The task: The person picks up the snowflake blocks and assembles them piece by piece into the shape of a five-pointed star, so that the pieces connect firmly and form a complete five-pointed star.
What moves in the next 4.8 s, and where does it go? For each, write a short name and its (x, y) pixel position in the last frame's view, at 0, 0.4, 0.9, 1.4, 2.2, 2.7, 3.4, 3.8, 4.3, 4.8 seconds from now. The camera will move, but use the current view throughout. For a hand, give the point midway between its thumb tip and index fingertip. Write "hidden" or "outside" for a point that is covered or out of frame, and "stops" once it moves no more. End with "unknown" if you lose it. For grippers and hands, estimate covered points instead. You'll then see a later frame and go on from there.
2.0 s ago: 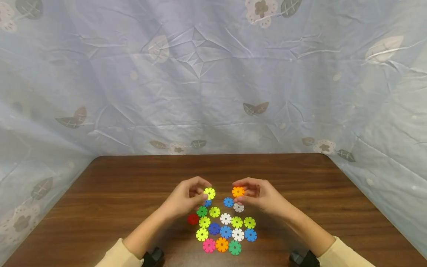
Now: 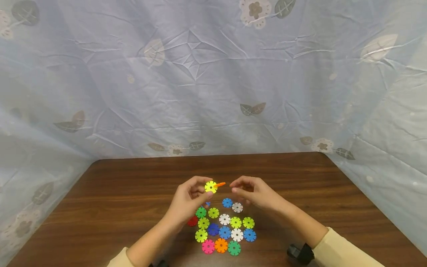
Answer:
yellow-green snowflake block: (211, 187) (211, 187) (211, 188) (214, 190) (214, 192) (213, 187) (200, 183) stops
orange snowflake block: (221, 185) (221, 183) (220, 183) (222, 183) (224, 185) (221, 181) (204, 177) stops
white snowflake block: (238, 207) (238, 207) (235, 199) (228, 191) (226, 192) (222, 186) (206, 182) stops
left hand: (214, 187) (214, 187) (214, 187) (216, 190) (218, 192) (218, 186) (202, 185) (200, 185) (208, 197) (208, 194)
right hand: (230, 192) (235, 208) (233, 201) (226, 191) (225, 194) (221, 189) (234, 200) (235, 202) (228, 202) (229, 203)

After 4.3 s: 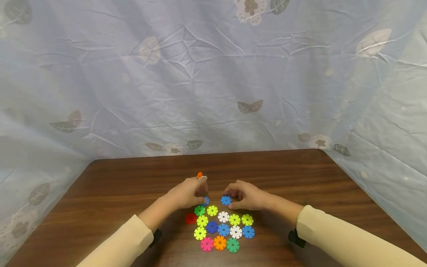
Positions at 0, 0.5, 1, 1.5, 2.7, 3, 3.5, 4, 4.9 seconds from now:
blue snowflake block: (206, 201) (204, 201) (211, 193) (214, 192) (209, 187) (208, 186) (211, 189) (217, 193) (215, 194)
blue snowflake block: (226, 200) (228, 201) (226, 193) (224, 192) (218, 185) (217, 182) (220, 184) stops
yellow-green snowflake block: (248, 220) (248, 220) (248, 220) (248, 220) (248, 220) (248, 220) (248, 215) (231, 193) (224, 193)
left hand: (206, 195) (206, 193) (210, 190) (212, 189) (211, 184) (208, 183) (211, 186) (215, 190) (215, 191)
right hand: (226, 200) (227, 201) (224, 194) (221, 194) (237, 202) (245, 219) (246, 215) (231, 194) (224, 194)

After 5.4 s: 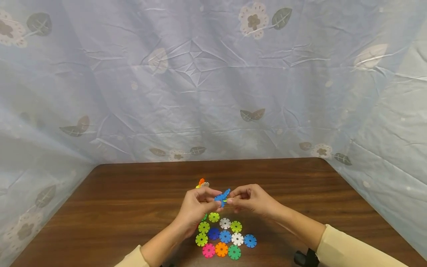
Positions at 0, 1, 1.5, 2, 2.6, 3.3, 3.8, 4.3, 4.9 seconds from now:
blue snowflake block: (220, 200) (224, 186) (225, 189) (223, 193) stops
blue snowflake block: (225, 194) (228, 181) (228, 184) stops
yellow-green snowflake block: (226, 201) (231, 186) (231, 189) stops
blue snowflake block: (250, 240) (250, 240) (250, 240) (249, 234) (242, 222) (237, 213) (233, 208) (233, 207) (231, 206)
yellow-green snowflake block: (213, 217) (213, 217) (213, 217) (213, 217) (213, 217) (217, 209) (223, 208) (223, 205) (221, 204)
left hand: (220, 197) (224, 187) (224, 191) (220, 194) (215, 220) (216, 209) (223, 207) stops
right hand: (227, 201) (243, 209) (249, 240) (249, 234) (242, 223) (236, 214) (233, 209) (231, 209) (228, 207)

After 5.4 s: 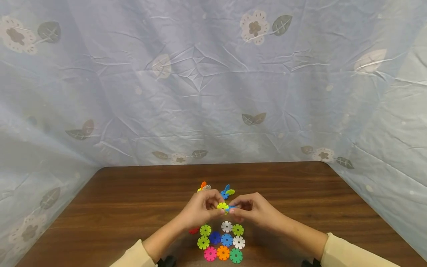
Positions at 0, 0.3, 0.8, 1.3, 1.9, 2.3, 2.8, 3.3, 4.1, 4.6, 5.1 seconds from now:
blue snowflake block: (231, 208) (229, 203) (228, 196) (227, 194) (227, 192) (226, 192) (226, 192) (225, 192) (225, 194) (226, 192) (233, 183)
yellow-green snowflake block: (222, 207) (222, 204) (220, 198) (219, 197) (221, 198) (220, 198) (219, 197) (218, 197) (219, 199) (219, 196) (225, 190)
yellow-green snowflake block: (238, 230) (238, 230) (238, 230) (240, 231) (233, 200) (232, 199) (231, 198) (229, 198) (230, 199) (229, 197) (230, 194)
left hand: (223, 209) (225, 205) (222, 199) (222, 198) (222, 198) (221, 197) (221, 197) (219, 197) (221, 199) (221, 196) (229, 191)
right hand: (228, 210) (229, 204) (237, 224) (237, 230) (231, 201) (230, 200) (230, 199) (229, 200) (227, 200) (226, 199) (233, 192)

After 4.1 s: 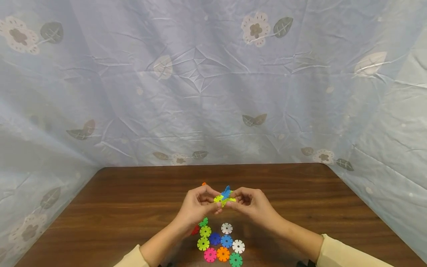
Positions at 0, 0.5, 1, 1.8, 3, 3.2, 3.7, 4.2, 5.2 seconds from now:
blue snowflake block: (225, 194) (226, 193) (234, 184) (251, 196) stops
yellow-green snowflake block: (220, 200) (220, 197) (226, 191) (247, 200) stops
yellow-green snowflake block: (230, 200) (230, 198) (231, 194) (252, 202) stops
white snowflake block: (238, 246) (238, 246) (238, 246) (238, 246) (237, 229) (236, 225) (234, 212) (232, 211) (234, 199)
green snowflake block: (203, 222) (203, 222) (203, 222) hidden (204, 221) (202, 220) (218, 211) (222, 211) (224, 197)
left hand: (221, 200) (222, 197) (230, 191) (245, 201) (202, 221) (201, 219) (215, 211) (220, 211) (223, 198)
right hand: (227, 201) (227, 199) (233, 193) (238, 244) (233, 230) (233, 225) (232, 213) (229, 212) (233, 198)

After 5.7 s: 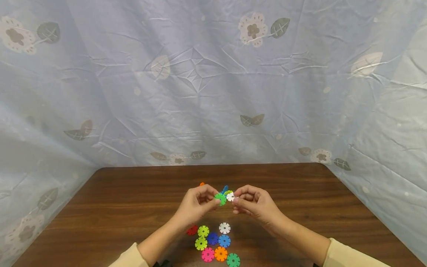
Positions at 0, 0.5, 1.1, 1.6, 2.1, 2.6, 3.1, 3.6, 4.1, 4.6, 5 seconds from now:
white snowflake block: (231, 197) (232, 199) (231, 201) (229, 202) (229, 204) (225, 202) (219, 193) (220, 193) (219, 195) (222, 195) (222, 196)
green snowflake block: (221, 199) (221, 201) (222, 203) (220, 203) (220, 206) (217, 203) (210, 198) (210, 198) (210, 201) (215, 201) (216, 203)
white snowflake block: (224, 228) (224, 228) (224, 228) (224, 228) (224, 228) (224, 228) (224, 228) (226, 227) (229, 219) (227, 203) (227, 202)
left hand: (220, 199) (221, 202) (222, 203) (220, 204) (219, 206) (217, 203) (209, 198) (210, 197) (210, 200) (213, 201) (213, 202)
right hand: (233, 198) (231, 198) (229, 201) (227, 201) (226, 204) (225, 204) (224, 227) (225, 227) (228, 220) (226, 203) (224, 203)

